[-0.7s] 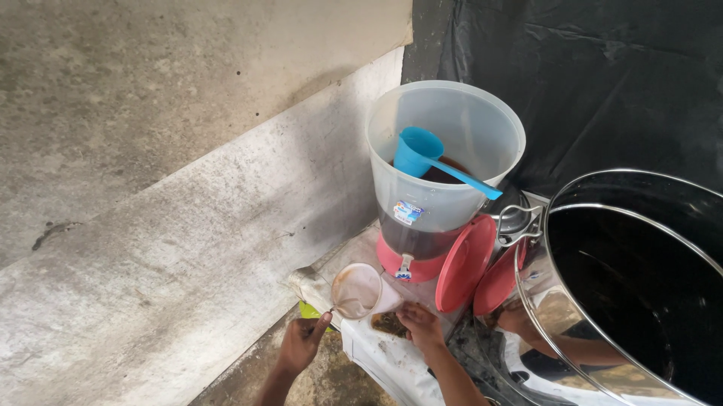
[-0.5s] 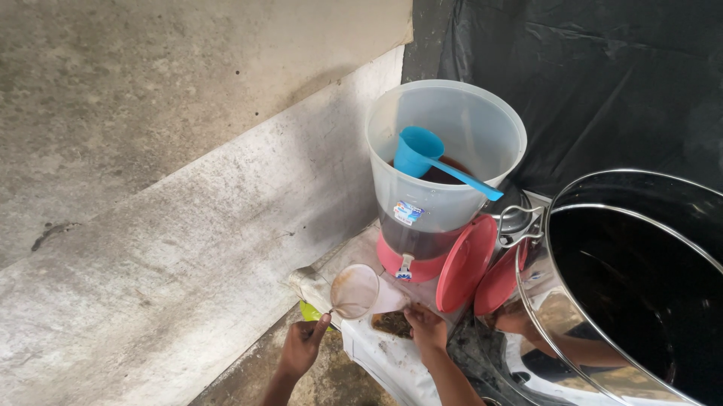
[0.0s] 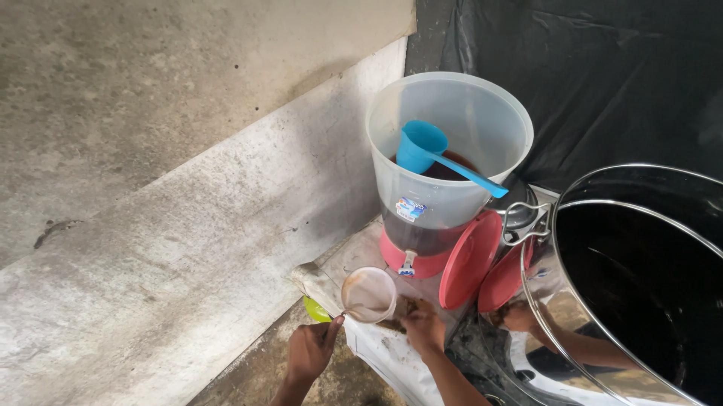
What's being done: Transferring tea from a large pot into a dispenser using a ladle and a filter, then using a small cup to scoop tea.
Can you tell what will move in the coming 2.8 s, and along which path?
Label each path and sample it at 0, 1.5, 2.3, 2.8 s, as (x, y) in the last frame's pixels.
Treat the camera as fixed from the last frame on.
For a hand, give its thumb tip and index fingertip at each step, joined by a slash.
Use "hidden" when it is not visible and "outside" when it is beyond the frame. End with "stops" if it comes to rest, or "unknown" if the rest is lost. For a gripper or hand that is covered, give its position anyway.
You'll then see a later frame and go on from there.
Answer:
white cloth tea filter with wire handle: (369, 294) (390, 307) (385, 299) (383, 300)
left hand: (341, 320)/(330, 350) (362, 329)/(340, 351) (358, 324)/(340, 349) (352, 323)/(340, 352)
right hand: (396, 312)/(400, 326) (409, 314)/(411, 310) (416, 310)/(411, 306) (411, 310)/(415, 325)

